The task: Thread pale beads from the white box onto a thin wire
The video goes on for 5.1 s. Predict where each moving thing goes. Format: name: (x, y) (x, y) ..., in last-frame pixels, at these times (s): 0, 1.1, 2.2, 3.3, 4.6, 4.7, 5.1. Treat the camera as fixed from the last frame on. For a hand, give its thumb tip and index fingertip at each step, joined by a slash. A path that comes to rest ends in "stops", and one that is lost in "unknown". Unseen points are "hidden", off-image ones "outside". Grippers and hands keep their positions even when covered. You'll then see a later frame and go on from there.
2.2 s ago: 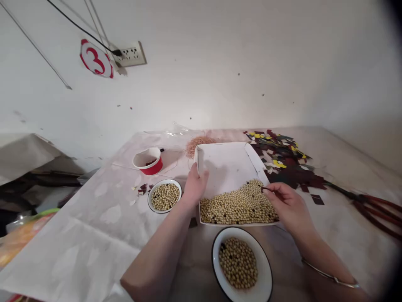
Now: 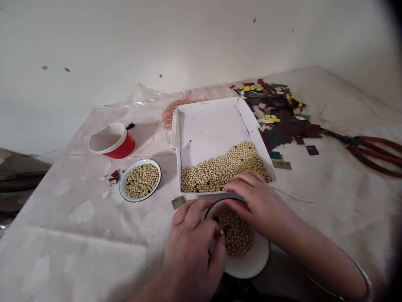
right hand: (228, 198)/(225, 193) (229, 197)/(227, 191) (230, 193)/(225, 194) (243, 181)/(234, 181) (242, 186)/(238, 190) (242, 186)/(239, 191) (238, 188)/(237, 194)

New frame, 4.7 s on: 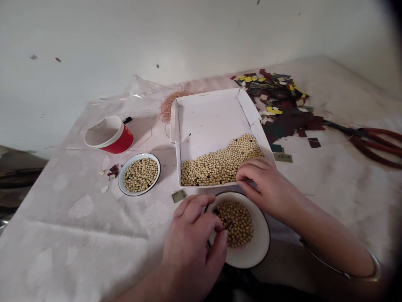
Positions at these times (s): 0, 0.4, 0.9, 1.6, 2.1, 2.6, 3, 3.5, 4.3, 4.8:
small maroon square with thin wire: (227, 226) (228, 225) (226, 222) (219, 221) (219, 218) (222, 217) (220, 217) (224, 208) (213, 189) (218, 182)
left hand: (218, 230)/(222, 232) (218, 231)/(222, 232) (216, 229)/(220, 229) (213, 218)/(216, 231) (216, 218)/(216, 231) (212, 216)/(213, 228) (210, 217)/(212, 228) (215, 213)/(219, 215) (207, 192)/(210, 197) (214, 185)/(215, 192)
right hand: (242, 179)/(239, 184) (238, 181)/(238, 187) (239, 182)/(237, 186) (225, 220)/(226, 229) (225, 220)/(226, 229) (241, 184)/(234, 180) (247, 184)/(232, 181) (235, 179)/(232, 177) (264, 151)/(265, 140) (275, 145)/(258, 135)

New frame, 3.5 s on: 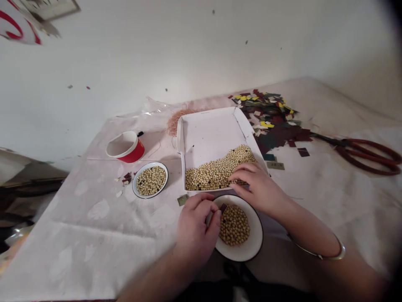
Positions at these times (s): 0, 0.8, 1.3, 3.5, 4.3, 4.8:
small maroon square with thin wire: (223, 208) (214, 192) (218, 186) hidden hidden hidden
left hand: (215, 212)/(219, 214) (209, 194)/(211, 200) (214, 188)/(215, 195) (169, 265)/(176, 266) (165, 262)/(172, 264) (170, 261)/(175, 267)
right hand: (233, 183)/(230, 182) (256, 159)/(257, 150) (264, 154)/(252, 146) (267, 157)/(255, 152) (260, 154)/(252, 154) (261, 152)/(252, 155)

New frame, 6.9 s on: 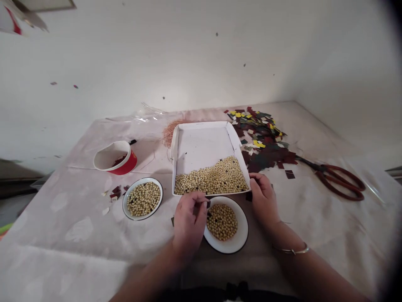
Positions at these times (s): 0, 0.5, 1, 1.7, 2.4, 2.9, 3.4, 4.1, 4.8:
right hand: (251, 179)/(248, 176) (242, 176)/(238, 173) (229, 171)/(227, 173) (228, 171)/(228, 174) (211, 205)/(210, 211) (211, 208)/(211, 216) (234, 180)/(232, 179) (222, 161)/(221, 165) (220, 184)/(218, 186)

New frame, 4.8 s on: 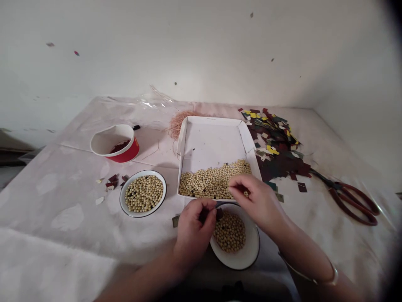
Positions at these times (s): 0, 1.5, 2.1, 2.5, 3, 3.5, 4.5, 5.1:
small maroon square with thin wire: (219, 214) (219, 212) (219, 212) (218, 212) (211, 216) (203, 214) (204, 211) (203, 211)
left hand: (212, 211)/(214, 207) (212, 210)/(213, 207) (211, 210)/(213, 208) (212, 208)/(215, 210) (206, 214)/(209, 209) (198, 215)/(200, 209) (199, 211)/(199, 204) (199, 210)/(199, 205)
right hand: (233, 188)/(230, 191) (233, 165)/(229, 164) (229, 167)/(228, 171) (247, 196)/(247, 202) (267, 254)/(266, 255) (270, 258)/(268, 260) (274, 255)/(270, 255) (274, 255)/(270, 255)

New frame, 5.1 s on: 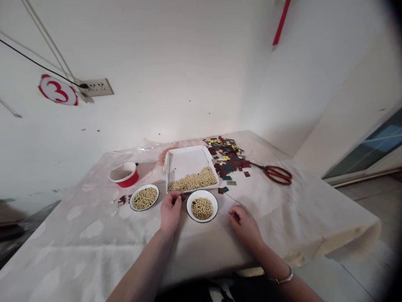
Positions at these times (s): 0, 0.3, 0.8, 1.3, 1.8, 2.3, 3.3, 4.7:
small maroon square with thin wire: (183, 198) (184, 199) (184, 199) (185, 200) (183, 199) (198, 196) (198, 199) (198, 201)
left hand: (180, 197)/(181, 196) (180, 197)/(181, 196) (181, 198)/(181, 196) (181, 198)/(181, 196) (180, 198)/(181, 197) (195, 195)/(194, 193) (194, 200)/(193, 202) (192, 201)/(194, 201)
right hand: (232, 215)/(231, 217) (232, 217)/(231, 218) (231, 217)/(230, 218) (231, 217)/(231, 219) (231, 216)/(231, 219) (213, 202)/(212, 204) (201, 197)/(200, 200) (202, 188)/(200, 192)

